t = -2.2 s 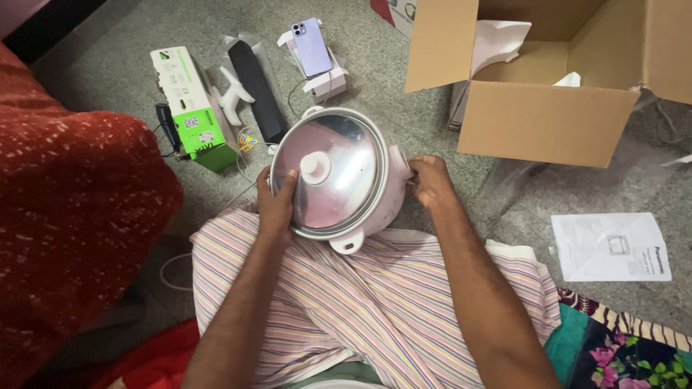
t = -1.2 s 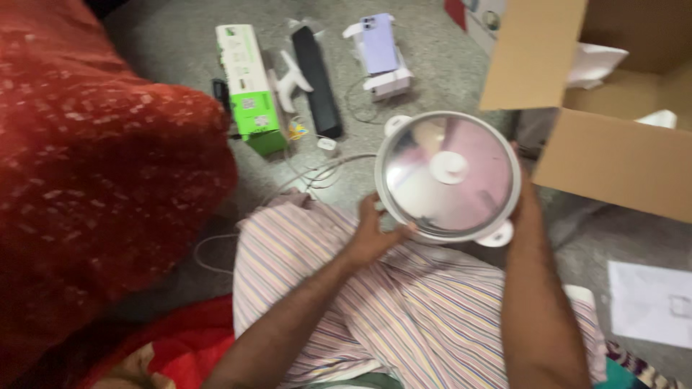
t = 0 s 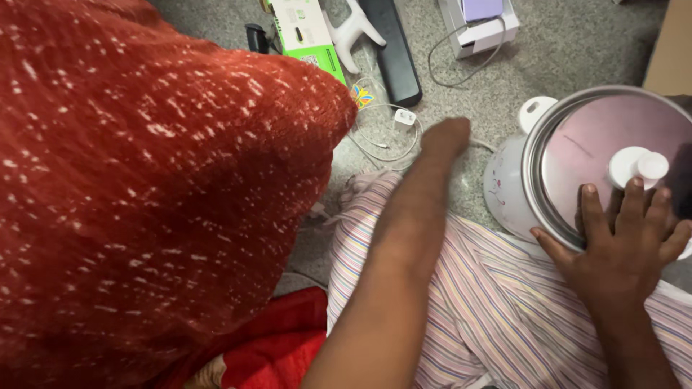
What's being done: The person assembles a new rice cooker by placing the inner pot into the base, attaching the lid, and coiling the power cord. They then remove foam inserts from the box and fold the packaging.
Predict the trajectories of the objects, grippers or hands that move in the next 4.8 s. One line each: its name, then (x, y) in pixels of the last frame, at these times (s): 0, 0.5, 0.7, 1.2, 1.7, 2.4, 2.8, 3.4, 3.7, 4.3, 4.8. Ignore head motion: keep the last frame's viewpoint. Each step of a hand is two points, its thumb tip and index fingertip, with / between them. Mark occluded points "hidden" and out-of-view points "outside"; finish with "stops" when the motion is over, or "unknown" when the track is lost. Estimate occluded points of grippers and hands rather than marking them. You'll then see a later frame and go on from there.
white power cord with plug: (479, 144) (445, 136) (438, 166) (519, 259) (501, 243) (549, 306) outside (486, 319) (509, 294) (451, 283) (440, 293)
left hand: (459, 131)/(461, 132) (435, 132)/(418, 138) (421, 162)/(406, 169) (489, 243)/(487, 233) (430, 262)/(414, 261) (474, 310)/(466, 325) outside (391, 316)/(375, 341) (439, 334)/(426, 355) (380, 302)/(393, 302) (386, 331)/(400, 345)
right hand: (541, 235)/(593, 202) (548, 234)/(592, 197) (550, 238)/(590, 193) (491, 234)/(486, 208) (557, 201)/(541, 194) (510, 310)/(491, 297) (532, 284)/(528, 279) (530, 282)/(527, 282) (546, 227)/(542, 222) (502, 259)/(486, 247) (463, 277)/(464, 267)

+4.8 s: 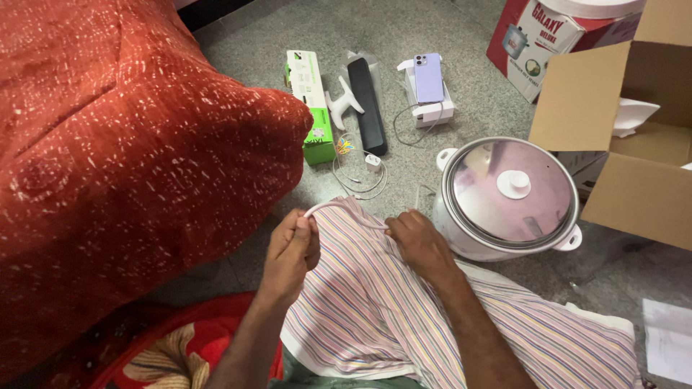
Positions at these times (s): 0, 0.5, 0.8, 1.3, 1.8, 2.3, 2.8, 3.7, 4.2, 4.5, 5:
white power cord with plug: (346, 207) (413, 237) (420, 231) (397, 210) (404, 217) (396, 263) (387, 248) (410, 218) (432, 204) (391, 196) (393, 168)
left hand: (304, 218)/(315, 235) (386, 277)/(382, 293) (396, 260)/(389, 278) (373, 238)/(372, 258) (349, 253)/(338, 256) (395, 276)/(394, 263) (350, 253)/(344, 249) (364, 246)/(362, 244) (320, 237)/(311, 243) (305, 213)/(312, 230) (309, 194)/(321, 206)
right hand: (389, 235)/(390, 227) (442, 200)/(433, 201) (427, 199)/(424, 189) (419, 216)/(422, 224) (484, 197)/(471, 212) (400, 272)/(399, 261) (420, 254)/(426, 246) (451, 221)/(449, 218) (543, 207)/(535, 213) (453, 236)/(451, 238) (361, 278)/(365, 249)

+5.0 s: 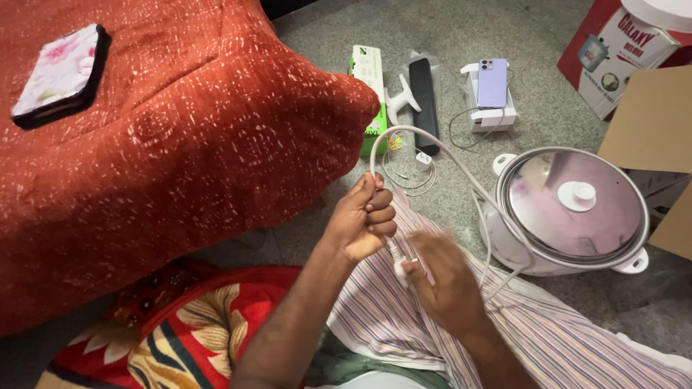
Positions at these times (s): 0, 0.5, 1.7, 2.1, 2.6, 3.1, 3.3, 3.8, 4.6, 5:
white power cord with plug: (454, 159) (425, 171) (396, 194) (409, 190) (409, 217) (437, 235) (438, 225) (441, 225) stops
left hand: (366, 175)/(377, 187) (405, 210)/(402, 189) (390, 189)/(407, 188) (405, 208)/(420, 210) (389, 198)/(405, 204) (410, 211)/(424, 215) (406, 205)/(416, 208) (411, 210)/(421, 211) (420, 216)/(429, 214) (418, 214)/(427, 214)
right hand: (409, 260)/(416, 233) (413, 263)/(408, 251) (429, 262)/(415, 258) (474, 248)/(448, 253) (508, 245)/(486, 220) (524, 231)/(508, 216) (512, 228)/(503, 227) (501, 231)/(513, 213) (495, 227)/(507, 216) (482, 234)/(507, 217)

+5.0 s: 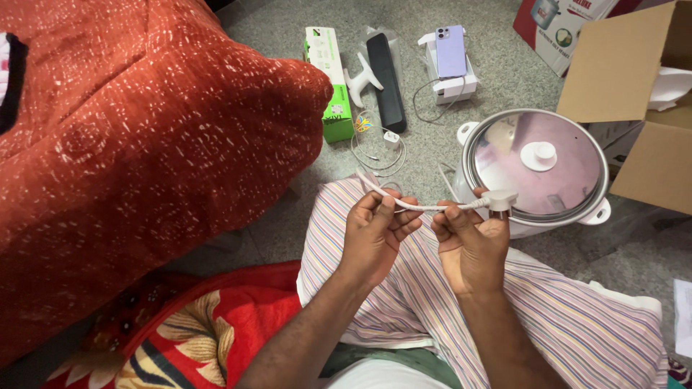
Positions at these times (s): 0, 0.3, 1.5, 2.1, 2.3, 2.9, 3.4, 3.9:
white power cord with plug: (416, 207) (416, 209) (428, 201) (429, 207) (426, 211) (385, 186) (383, 184) (394, 191)
left hand: (387, 197)/(397, 196) (389, 195)/(398, 197) (369, 182)/(376, 183) (422, 197)/(404, 184) (419, 202)/(404, 189) (387, 184)/(367, 172) (402, 193)/(385, 175) (417, 205)/(400, 186)
right hand: (453, 209)/(477, 189) (454, 211)/(475, 191) (506, 198)/(521, 183) (556, 222)/(608, 224) (551, 220)/(603, 217) (513, 239)/(507, 237) (468, 260)/(473, 238) (459, 271)/(442, 263)

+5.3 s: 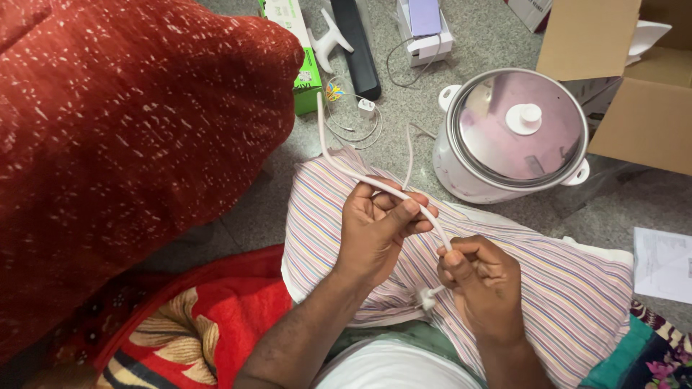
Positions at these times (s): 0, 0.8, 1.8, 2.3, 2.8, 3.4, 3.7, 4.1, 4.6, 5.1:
white power cord with plug: (373, 184) (362, 189) (387, 202) (341, 197) (450, 197) (403, 204) (384, 185) (384, 186) (382, 188) (367, 183)
left hand: (410, 201)/(400, 187) (410, 199)/(392, 189) (296, 136)/(314, 142) (240, 124)/(261, 126) (382, 186)/(397, 193) (373, 173)/(394, 186) (346, 149)/(363, 168) (348, 148)/(360, 179) (346, 157)/(364, 178) (321, 142)/(332, 174)
right hand: (454, 255)/(444, 253) (440, 243)/(443, 240) (511, 265)/(499, 267) (576, 309)/(574, 306) (569, 232)/(558, 239) (422, 287)/(415, 275) (458, 276)/(462, 279) (476, 266)/(482, 274) (508, 242)/(491, 236) (464, 279)/(464, 291)

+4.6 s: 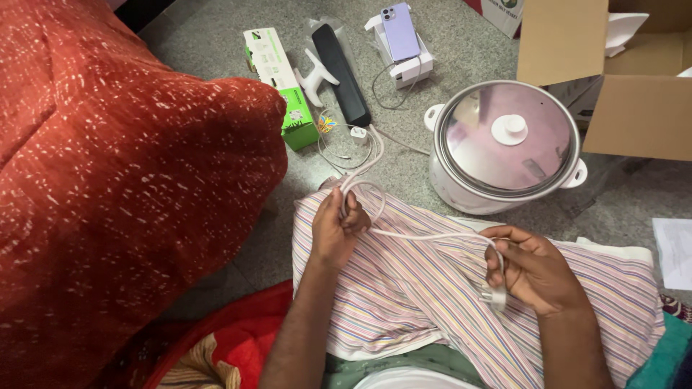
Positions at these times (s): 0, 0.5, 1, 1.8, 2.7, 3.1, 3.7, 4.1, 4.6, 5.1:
white power cord with plug: (370, 211) (356, 208) (357, 204) (406, 220) (377, 209) (342, 160) (396, 137) (394, 144) (397, 144) (405, 150)
left hand: (330, 187)/(349, 204) (305, 178)/(318, 206) (306, 178)/(318, 209) (384, 211)/(407, 227) (347, 207)/(349, 230) (307, 153)/(319, 173) (420, 159)/(408, 154) (407, 150)/(396, 151) (406, 133)/(397, 147) (391, 123)/(394, 134)
right hand: (503, 244)/(486, 240) (469, 287)/(471, 298) (492, 242)/(476, 246) (411, 258)/(399, 230) (393, 184)/(384, 168) (390, 183)/(390, 179) (393, 179)/(394, 171) (408, 167)/(407, 163) (407, 171)/(422, 149) (414, 168)/(416, 161)

